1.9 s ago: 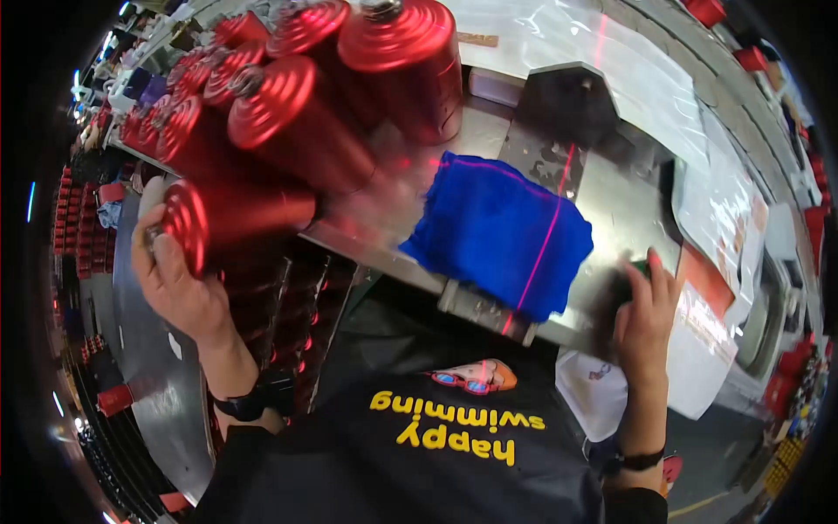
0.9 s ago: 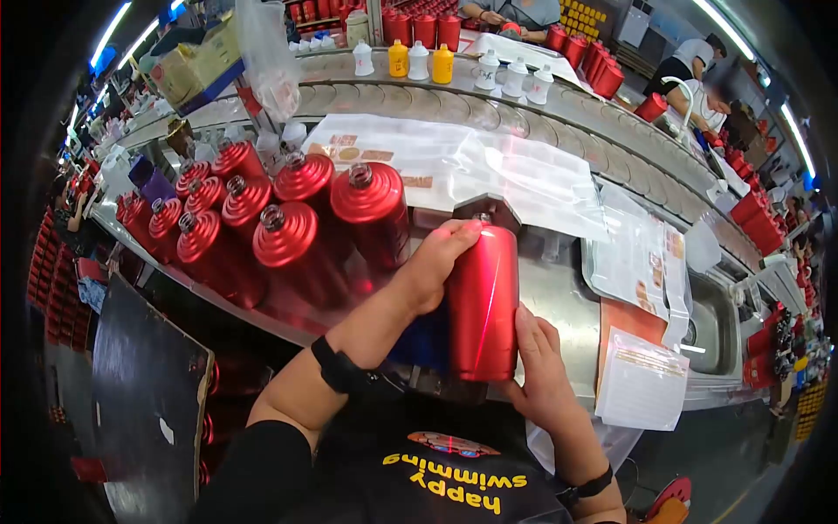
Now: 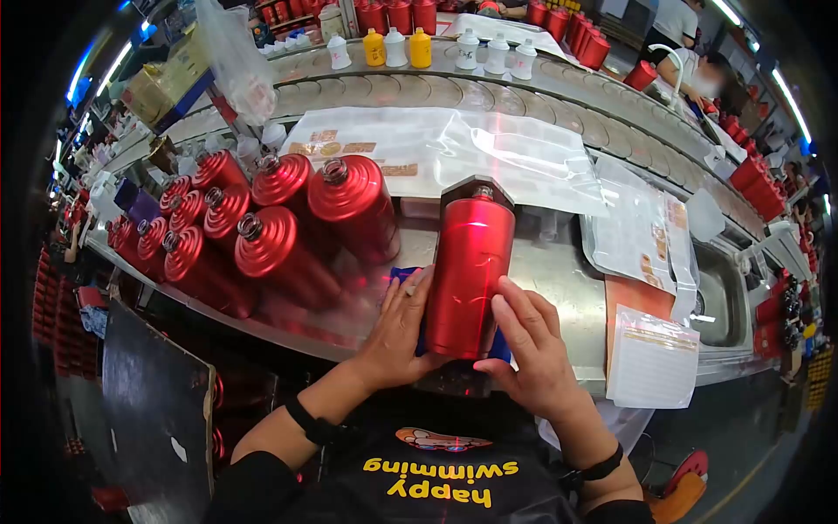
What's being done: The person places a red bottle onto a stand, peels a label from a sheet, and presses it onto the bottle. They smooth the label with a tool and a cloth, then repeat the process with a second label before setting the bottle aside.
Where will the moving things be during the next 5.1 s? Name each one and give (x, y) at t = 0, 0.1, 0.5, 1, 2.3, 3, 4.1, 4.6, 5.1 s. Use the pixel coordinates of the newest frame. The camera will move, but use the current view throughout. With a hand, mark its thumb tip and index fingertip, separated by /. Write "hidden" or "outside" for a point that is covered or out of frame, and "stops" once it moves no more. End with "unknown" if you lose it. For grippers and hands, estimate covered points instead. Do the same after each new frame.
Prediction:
red bottle: (469, 275) (471, 274) (476, 278) (472, 282) (492, 274) (492, 274) (480, 278) stops
gold label with large Chinese characters: (649, 270) (649, 270) (649, 270) (649, 270) (652, 274) (593, 322) (611, 152) (545, 166) (578, 204)
left hand: (458, 358)/(430, 269) (457, 355)/(431, 269) (466, 355)/(453, 285) (461, 348)/(448, 290) (471, 379)/(452, 283) (591, 302)/(599, 294) (474, 271)/(451, 217) (460, 257)/(453, 220) (467, 249)/(460, 214)
right hand: (480, 359)/(503, 292) (486, 352)/(512, 288) (628, 306)/(621, 279) (662, 252)/(655, 242) (661, 286)/(664, 283) (617, 329)/(625, 287) (612, 155)/(618, 152) (545, 155)/(549, 152) (585, 186)/(592, 178)

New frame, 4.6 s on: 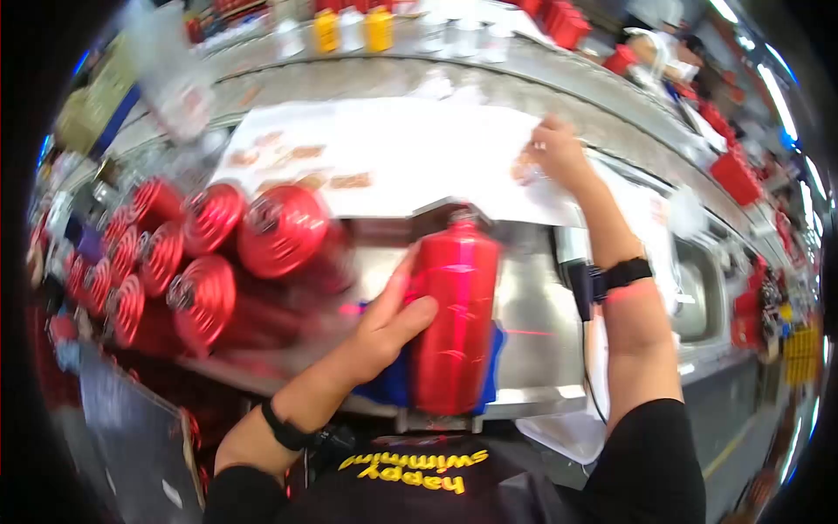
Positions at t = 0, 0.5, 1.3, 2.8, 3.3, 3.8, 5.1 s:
gold label with large Chinese characters: (526, 166) (563, 246) (476, 293) (472, 299) (471, 297) (472, 296) (469, 290)
left hand: (433, 300)/(422, 244) (443, 296)/(431, 240) (474, 321)/(419, 242) (467, 318)/(421, 241) (467, 318)/(421, 240) (469, 314)/(422, 240) (463, 274)/(425, 227)
right hand: (525, 151)/(530, 148) (589, 223)/(599, 213) (483, 258)/(492, 246) (474, 261)/(488, 247) (472, 261)/(487, 248) (471, 261)/(487, 249) (484, 350)/(497, 289)

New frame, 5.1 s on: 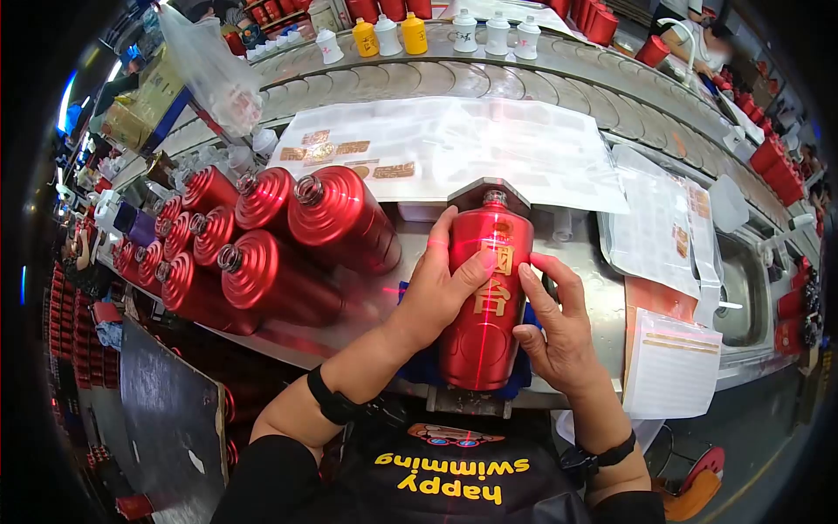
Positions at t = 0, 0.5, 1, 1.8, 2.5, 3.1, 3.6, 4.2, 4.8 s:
green squeegee: (550, 286) (550, 286) (550, 286) (550, 286) (570, 278) (538, 264) (477, 355) (509, 352) hidden
left hand: (486, 251)/(457, 213) (484, 256)/(454, 212) (485, 253)/(451, 209) (484, 251)/(455, 212) (503, 399)/(528, 319) (494, 265)/(490, 193) (452, 285)/(439, 213) (480, 387)/(467, 311) (445, 389)/(444, 294)
right hand: (507, 329)/(519, 267) (510, 229)/(515, 215) (505, 222)/(511, 216) (511, 319)/(513, 271) (560, 287)/(571, 253) (533, 252)/(536, 227) (506, 345)/(491, 335) (521, 344)/(517, 326) (428, 85)/(397, 101)

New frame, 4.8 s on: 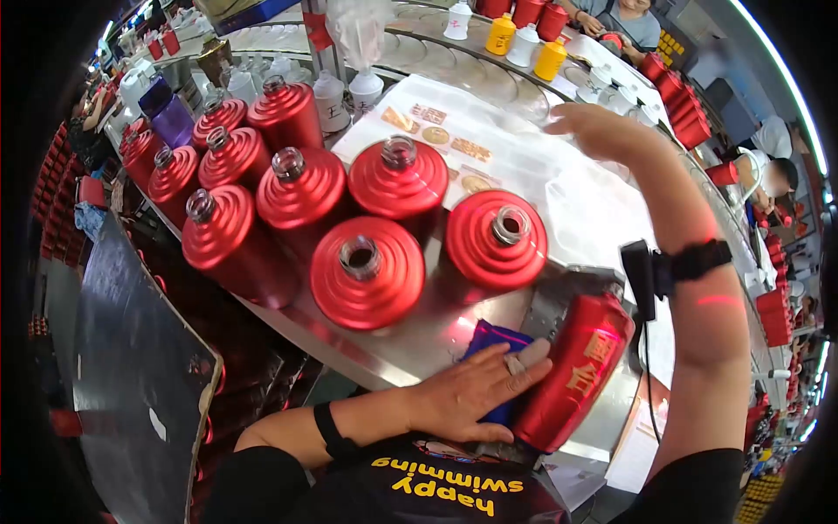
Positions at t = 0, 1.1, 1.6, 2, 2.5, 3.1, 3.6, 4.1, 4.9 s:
gold strip label with round medallion: (436, 135) hidden (544, 155) (516, 134) (540, 120) (655, 228) (721, 344) (655, 469) (567, 429)
left hand: (508, 442)/(544, 359) (504, 439)/(539, 359) (503, 433)/(540, 360) (503, 428)/(542, 361) (502, 431)/(541, 367) (502, 435)/(542, 367) (542, 457)/(572, 365) (617, 443)/(619, 427) (548, 412)/(534, 414)
right hand: (587, 141)/(545, 133) (535, 147)/(491, 141) (562, 155)/(552, 139) (535, 146)/(549, 140) (578, 126)/(588, 140) (673, 236)/(678, 240) (747, 315)/(750, 313) (705, 461)/(719, 457) (608, 434)/(609, 442)

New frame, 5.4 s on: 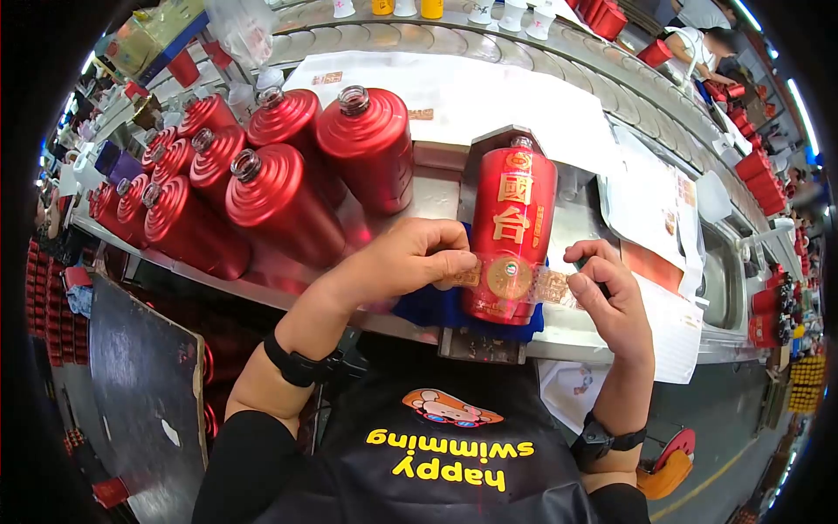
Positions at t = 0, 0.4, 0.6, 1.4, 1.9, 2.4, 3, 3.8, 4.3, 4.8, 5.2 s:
green squeegee: (589, 272) (589, 272) (589, 272) (589, 272) (589, 272) (589, 272) (589, 272) (561, 334) stops
left hand: (472, 261)/(457, 272) (472, 261)/(463, 270) (470, 262)/(459, 263) (486, 327)/(491, 275) (494, 320)/(493, 279) (484, 290)/(455, 215) (490, 254)/(463, 203) (494, 329)/(480, 235) (500, 312)/(504, 277) (509, 296)/(507, 280) (496, 303)/(501, 285)
right hand: (569, 282)/(578, 296) (567, 283)/(579, 292) (566, 281)/(580, 293) (564, 275)/(566, 282) (575, 269)/(573, 281) (560, 275)/(564, 283) (558, 275)/(561, 283) (566, 317)/(561, 289) (553, 311)/(543, 288) (561, 312)/(552, 289) (551, 311)/(542, 287)

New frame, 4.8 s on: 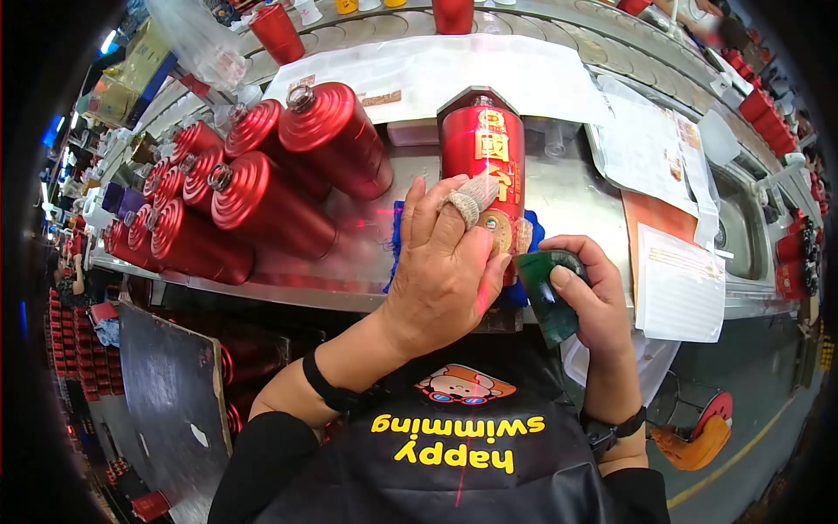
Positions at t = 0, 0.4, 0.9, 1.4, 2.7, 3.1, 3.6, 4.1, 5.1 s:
green squeegee: (550, 291) (544, 290) (551, 283) (544, 237) (544, 237) (544, 237) (544, 237) (544, 237) hidden
left hand: (493, 258)/(485, 241) (478, 267)/(478, 246) (478, 246)/(469, 239) (471, 245)/(462, 230) (464, 246)/(462, 229) (463, 250)/(461, 227) (468, 291)/(483, 275) (451, 298)/(469, 267) (462, 289)/(437, 193)
right hand: (554, 270)/(543, 247) (543, 270)/(532, 246) (555, 268)/(547, 236) (535, 279)/(512, 249) (526, 247)/(534, 226) (518, 261)/(521, 243) (531, 280)/(527, 266) (544, 283)/(514, 260) (517, 274)/(521, 219)

